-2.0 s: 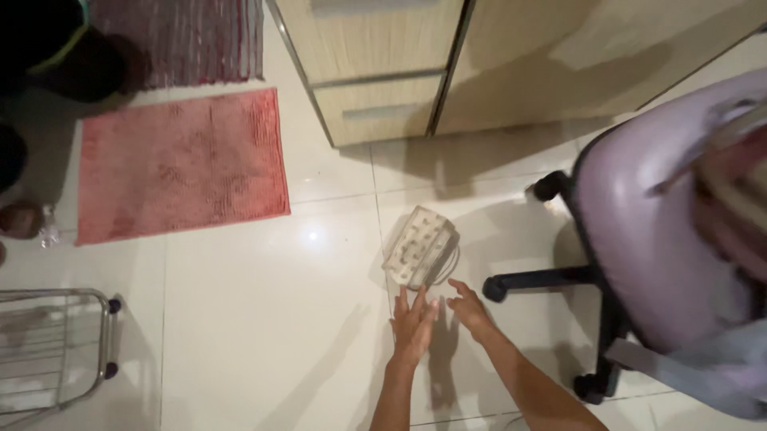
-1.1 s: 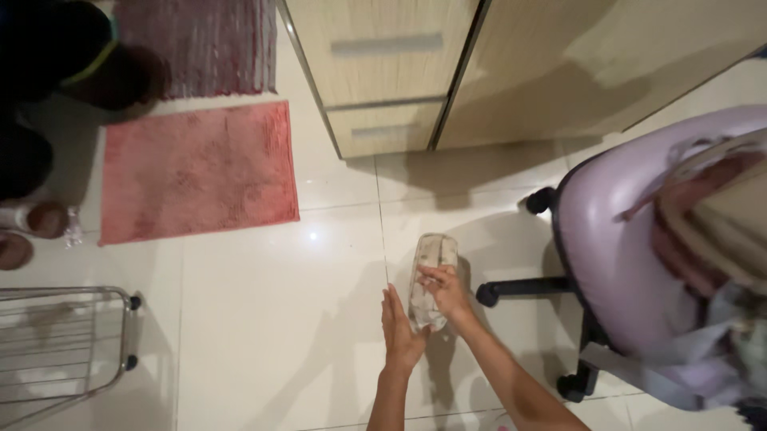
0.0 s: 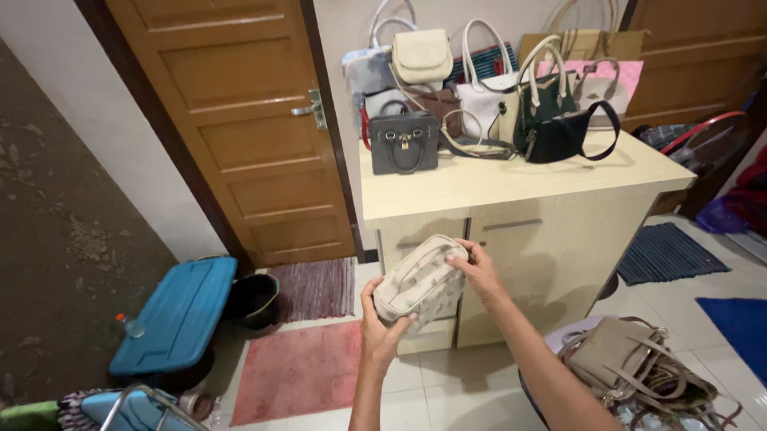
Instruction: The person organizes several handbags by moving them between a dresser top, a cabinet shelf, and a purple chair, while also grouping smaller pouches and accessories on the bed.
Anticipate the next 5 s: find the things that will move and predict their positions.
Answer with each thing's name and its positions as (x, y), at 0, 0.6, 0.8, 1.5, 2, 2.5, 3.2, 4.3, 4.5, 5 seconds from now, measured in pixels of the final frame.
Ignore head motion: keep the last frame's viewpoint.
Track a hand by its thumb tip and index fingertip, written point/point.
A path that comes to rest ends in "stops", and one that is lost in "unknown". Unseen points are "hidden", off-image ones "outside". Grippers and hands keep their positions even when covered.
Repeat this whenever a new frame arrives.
cream patterned vanity pouch: (421, 283) (431, 237) (435, 214) (455, 191) (454, 193) (448, 186) (449, 183) (494, 54) (496, 34) (482, 7)
left hand: (411, 316)/(379, 278) (434, 271)/(379, 227) (448, 244)/(406, 210) (433, 193)/(413, 183) (432, 186)/(418, 175) (429, 183)/(415, 169) (444, 193)/(416, 166) (475, 59)/(461, 29) (480, 41)/(465, 12) (470, 14)/outside
right hand: (448, 257)/(451, 243) (462, 209)/(465, 199) (459, 191)/(468, 174) (465, 169)/(461, 167) (464, 173)/(466, 170) (479, 180)/(489, 173) (463, 193)/(477, 166) (514, 51)/(522, 23) (516, 32)/(523, 4) (501, 4)/outside

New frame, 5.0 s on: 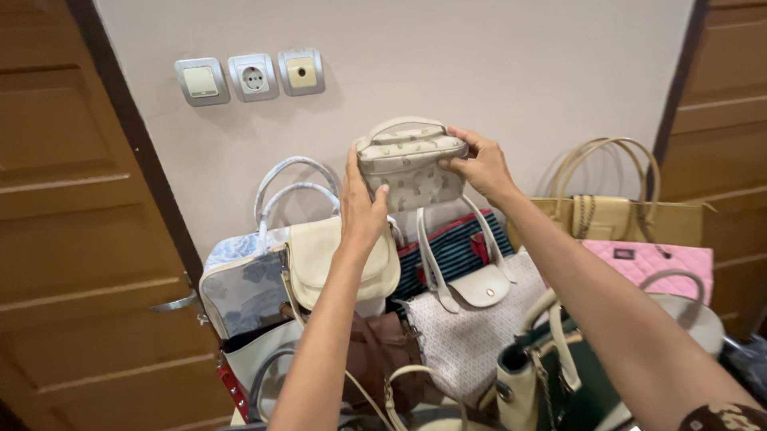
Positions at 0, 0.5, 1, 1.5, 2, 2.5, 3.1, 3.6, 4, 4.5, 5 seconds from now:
cream patterned vanity pouch: (411, 166) (394, 159) (386, 161) (418, 193) (426, 203) (420, 207) (412, 214) (413, 189) (428, 172) (428, 192) (419, 206)
left hand: (384, 187)/(349, 142) (402, 214)/(392, 194) (417, 250)/(413, 229) (438, 252)/(434, 229) (433, 250)/(408, 216) (439, 257)/(416, 225) (444, 257)/(419, 229) (441, 249)/(425, 226) (455, 256)/(446, 242) (451, 259)/(444, 238) (444, 262)/(428, 231)
right hand: (443, 164)/(446, 129) (424, 158)/(431, 134) (416, 156)/(422, 131) (449, 179)/(442, 159) (451, 171)/(453, 177) (453, 180)/(450, 179) (413, 169)/(415, 166) (433, 138)/(434, 144) (425, 142)/(417, 117) (435, 162)/(426, 155) (428, 175)/(417, 171)

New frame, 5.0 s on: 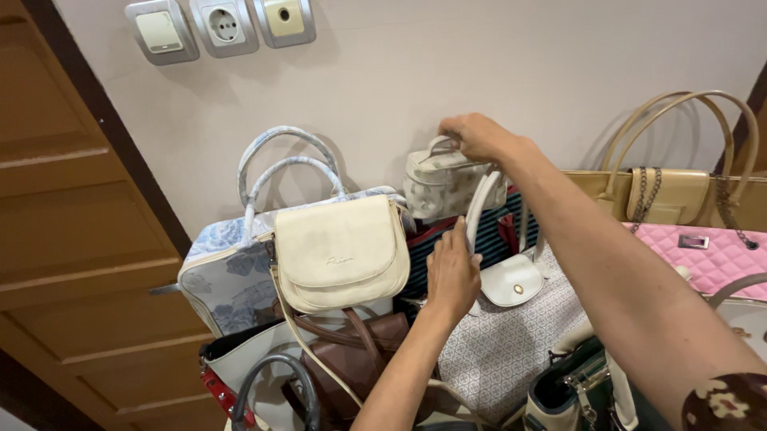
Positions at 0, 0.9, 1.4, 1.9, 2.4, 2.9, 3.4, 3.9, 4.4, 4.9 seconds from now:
cream patterned vanity pouch: (446, 182) (429, 179) stops
left hand: (478, 258)/(458, 218) (381, 235)/(317, 190) (219, 347)/(215, 311) outside/(162, 423) outside outside outside unknown
right hand: (459, 143)/(444, 137) (475, 118)/(496, 72) (478, 291)/(470, 252) outside outside outside outside unknown

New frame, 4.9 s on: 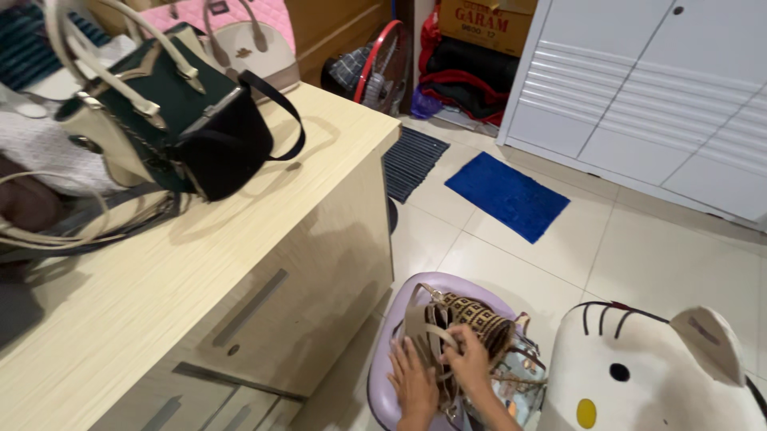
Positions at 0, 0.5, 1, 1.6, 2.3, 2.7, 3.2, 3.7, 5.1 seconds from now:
taupe handbag with long strap: (431, 341) (388, 378) (213, 397) outside (32, 386) (71, 296) (101, 244) (94, 238) (89, 227)
left hand: (433, 370)/(406, 340) (375, 350)/(317, 302) (221, 356)/(142, 282) outside outside (34, 301)/outside (69, 251)/(9, 233) (72, 256)/(15, 241) (96, 273)/(71, 217)
right hand: (447, 347)/(448, 333) (372, 327)/(368, 317) (190, 260)/(173, 251) outside (143, 284)/(181, 235) (176, 239)/(193, 200) (184, 226)/(199, 175) (174, 227)/(174, 165) (176, 221)/(190, 182)

